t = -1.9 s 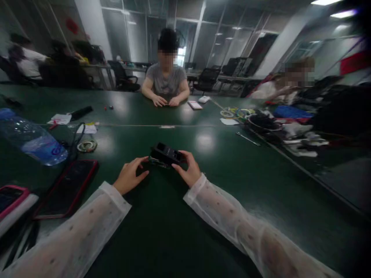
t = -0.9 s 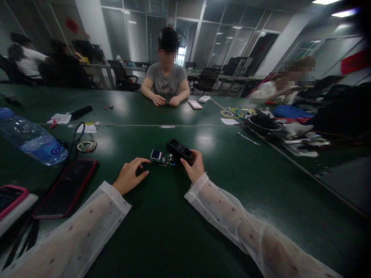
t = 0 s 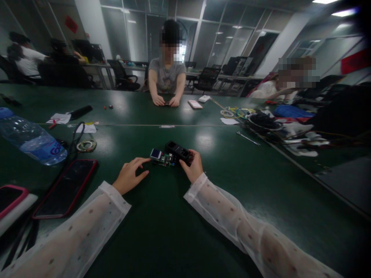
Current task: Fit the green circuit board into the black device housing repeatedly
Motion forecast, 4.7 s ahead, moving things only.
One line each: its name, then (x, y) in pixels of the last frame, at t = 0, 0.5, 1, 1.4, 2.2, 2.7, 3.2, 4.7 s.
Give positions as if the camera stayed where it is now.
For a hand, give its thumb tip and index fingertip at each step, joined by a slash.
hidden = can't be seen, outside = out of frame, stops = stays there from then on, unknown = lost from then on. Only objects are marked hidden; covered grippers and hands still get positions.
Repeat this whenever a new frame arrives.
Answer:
black device housing: (179, 152) (179, 152) (174, 149) (168, 154) (165, 159) stops
right hand: (181, 160)/(189, 150) (180, 160)/(187, 152) (179, 160)/(186, 149) (174, 165)/(179, 152) (170, 170)/(173, 157) stops

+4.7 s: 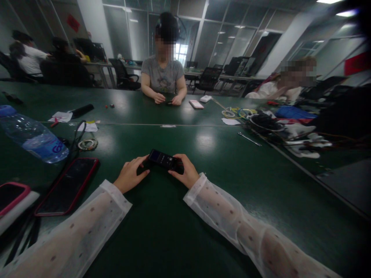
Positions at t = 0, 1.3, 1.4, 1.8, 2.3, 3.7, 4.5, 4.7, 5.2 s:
black device housing: (165, 160) (165, 160) (165, 160) (165, 159) (167, 159) (181, 150) stops
left hand: (148, 170)/(150, 155) (148, 170)/(150, 155) (148, 170)/(150, 155) (147, 168)/(149, 157) (148, 168)/(148, 160) (148, 167)/(151, 163) (147, 167)/(151, 160) stops
right hand: (171, 171)/(173, 158) (171, 171)/(173, 158) (170, 171)/(173, 158) (171, 170)/(174, 158) (172, 169)/(176, 156) (181, 157)/(191, 151) stops

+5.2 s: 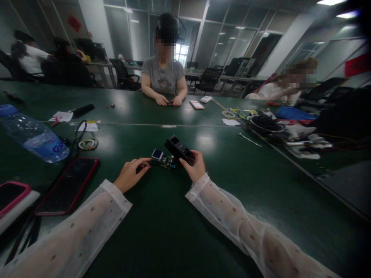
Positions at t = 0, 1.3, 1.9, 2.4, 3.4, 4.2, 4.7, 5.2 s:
black device housing: (180, 151) (174, 150) (170, 154) (167, 156) (165, 160) stops
right hand: (180, 159)/(189, 152) (178, 163)/(187, 151) (175, 165)/(182, 152) (173, 167)/(178, 154) (171, 171)/(175, 157) (174, 171)/(175, 158) stops

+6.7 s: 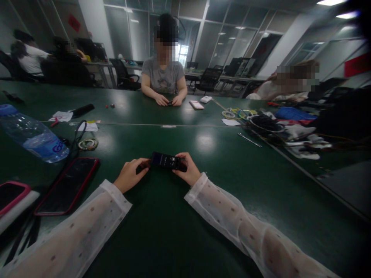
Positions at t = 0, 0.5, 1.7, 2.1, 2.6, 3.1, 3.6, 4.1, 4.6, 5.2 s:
black device housing: (167, 161) (167, 161) (166, 160) (166, 160) (166, 160) (165, 160) (166, 161) (171, 152) (182, 151) (178, 154)
right hand: (174, 171)/(177, 157) (174, 171)/(177, 158) (173, 170)/(176, 158) (173, 171)/(176, 158) (173, 170)/(175, 157) (172, 170)/(174, 156) (171, 171)/(174, 155) (176, 163)/(182, 151) (183, 158)/(191, 151) (180, 162)/(187, 153)

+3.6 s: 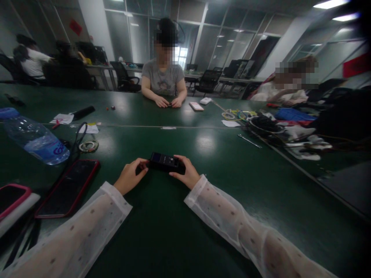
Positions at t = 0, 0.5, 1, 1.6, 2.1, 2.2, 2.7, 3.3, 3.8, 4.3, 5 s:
black device housing: (166, 162) (171, 154) (183, 153) (179, 156) (177, 156) (178, 156) (178, 156) (181, 150) (172, 153) (168, 157) (164, 162)
right hand: (172, 173)/(174, 157) (176, 164)/(182, 153) (183, 160)/(191, 152) (180, 164)/(187, 154) (183, 161)/(186, 152) (182, 161)/(182, 155) (181, 164)/(186, 153) (183, 160)/(190, 150) (177, 165)/(183, 152) (174, 166)/(179, 154) (171, 173)/(172, 160)

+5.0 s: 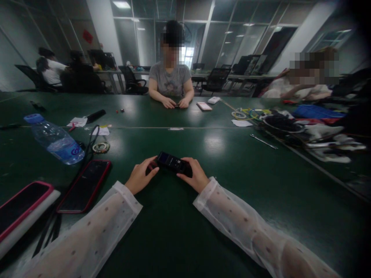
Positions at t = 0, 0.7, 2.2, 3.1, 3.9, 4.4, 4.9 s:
black device housing: (173, 163) (173, 167) (175, 163) (174, 163) (193, 151) stops
left hand: (157, 168)/(158, 156) (157, 167)/(159, 156) (157, 168)/(159, 160) (157, 169)/(160, 159) (157, 170)/(161, 165) (157, 171)/(162, 163) (157, 172)/(161, 161)
right hand: (179, 174)/(180, 161) (178, 177)/(180, 162) (179, 172)/(182, 161) (180, 174)/(182, 160) (193, 159)/(202, 151) stops

